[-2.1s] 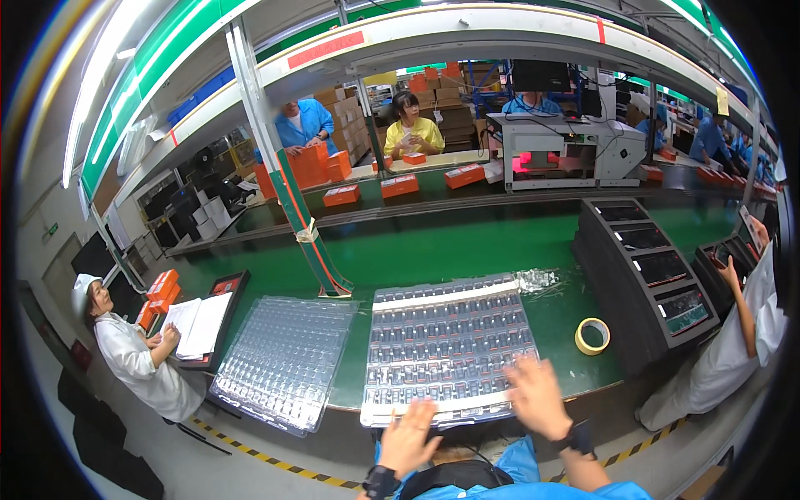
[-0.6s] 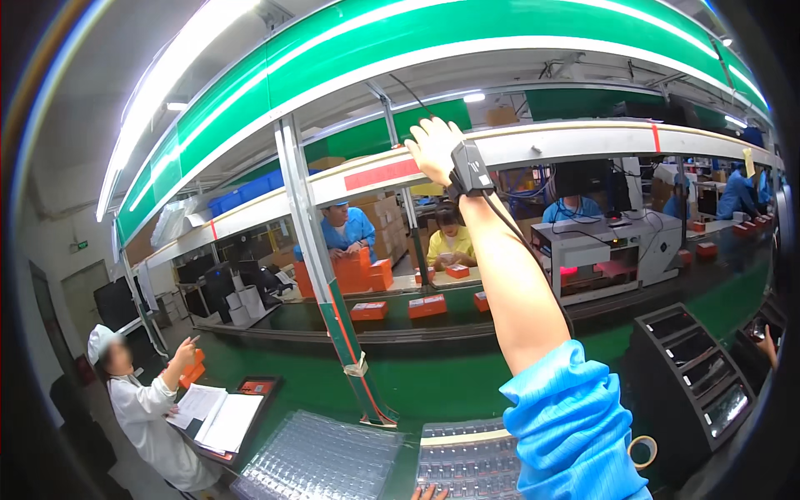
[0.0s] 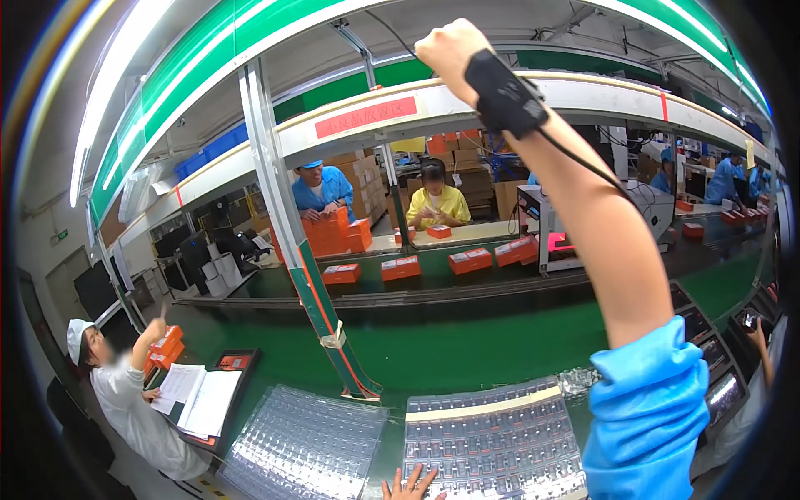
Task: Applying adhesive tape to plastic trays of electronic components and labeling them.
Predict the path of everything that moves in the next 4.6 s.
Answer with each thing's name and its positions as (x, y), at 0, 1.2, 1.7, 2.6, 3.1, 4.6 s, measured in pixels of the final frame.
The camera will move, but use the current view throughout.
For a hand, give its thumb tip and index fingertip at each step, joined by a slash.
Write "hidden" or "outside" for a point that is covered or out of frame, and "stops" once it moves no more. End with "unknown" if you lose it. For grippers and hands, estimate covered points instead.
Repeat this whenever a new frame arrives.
black marker pen: hidden (591, 490) outside (565, 478) stops
left hand: (440, 497)/(431, 475) outside outside outside stops
right hand: (440, 59)/(439, 59) (579, 497)/(576, 497) outside (543, 473)/(538, 480) (531, 482)/(543, 481) (532, 484)/(545, 484)

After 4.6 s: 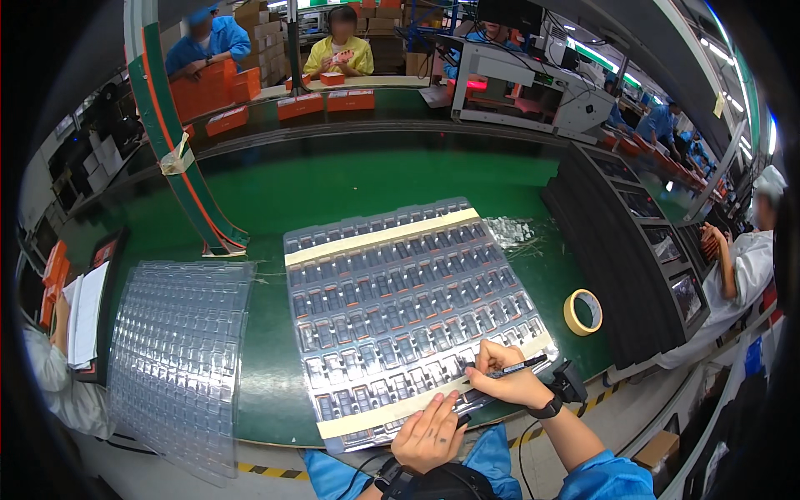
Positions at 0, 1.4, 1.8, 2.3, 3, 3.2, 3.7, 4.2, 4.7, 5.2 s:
black marker pen: (512, 367) (512, 367) (514, 365) (527, 366) (521, 359) (525, 358) (516, 363) stops

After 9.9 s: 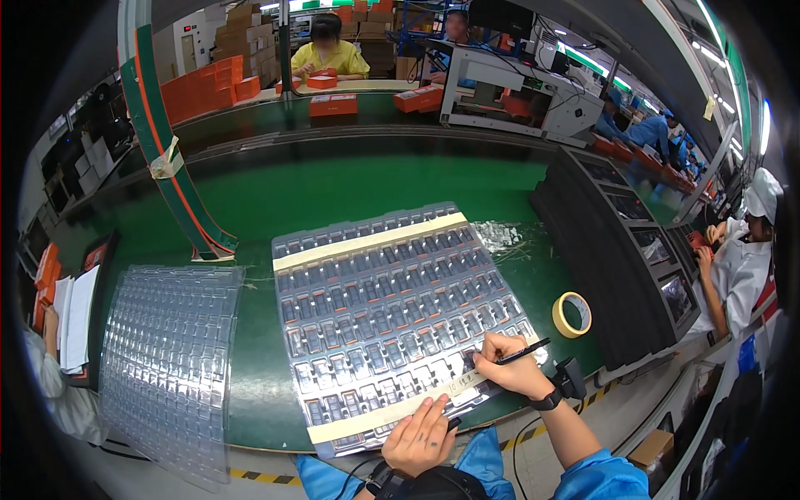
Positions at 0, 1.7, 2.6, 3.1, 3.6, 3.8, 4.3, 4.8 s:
black marker pen: (519, 354) (529, 346) (522, 350) (522, 350) (524, 348) (517, 345) (541, 339) hidden
right hand: (474, 359)/(495, 365) (486, 349)/(505, 356) (481, 356)/(501, 360) (483, 353)/(502, 359) (485, 355)/(502, 358) (481, 356)/(495, 357) (501, 323)/(514, 333) (512, 413)/(477, 436)

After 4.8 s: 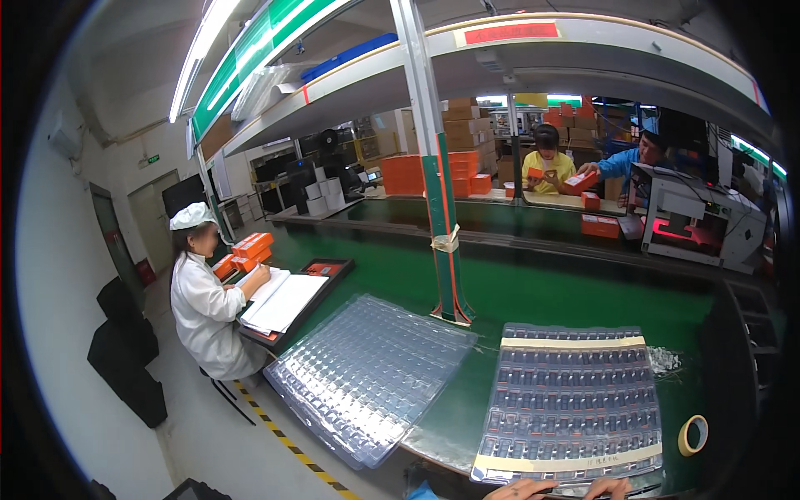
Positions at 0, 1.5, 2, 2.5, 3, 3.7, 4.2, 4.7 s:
black marker pen: hidden outside outside outside (484, 474) (534, 54) (482, 2) hidden
left hand: (540, 499)/(550, 486) outside outside outside (486, 472)/(493, 483) (509, 77)/(502, 71) outside (484, 12)/outside
right hand: (620, 482)/(586, 499) (584, 493)/outside (576, 494)/outside outside (604, 493)/(621, 478) (667, 456)/(673, 447) (674, 455)/(677, 451) (675, 450)/(679, 444)

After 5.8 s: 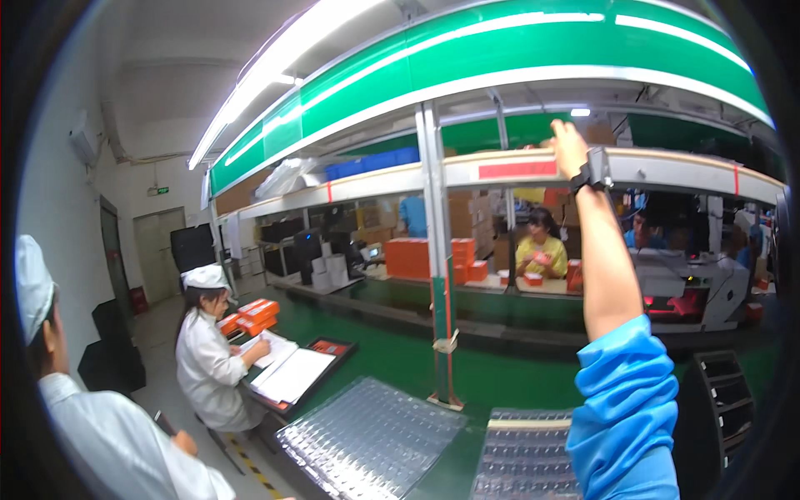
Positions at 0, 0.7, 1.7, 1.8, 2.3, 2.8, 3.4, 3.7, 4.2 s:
taped clear plastic tray of components: (531, 460) (551, 473) (628, 469) (641, 468) hidden hidden hidden hidden hidden
left hand: outside outside outside outside (693, 490)/(702, 471) unknown
right hand: (552, 139)/(553, 127) (626, 495)/(641, 477) unknown

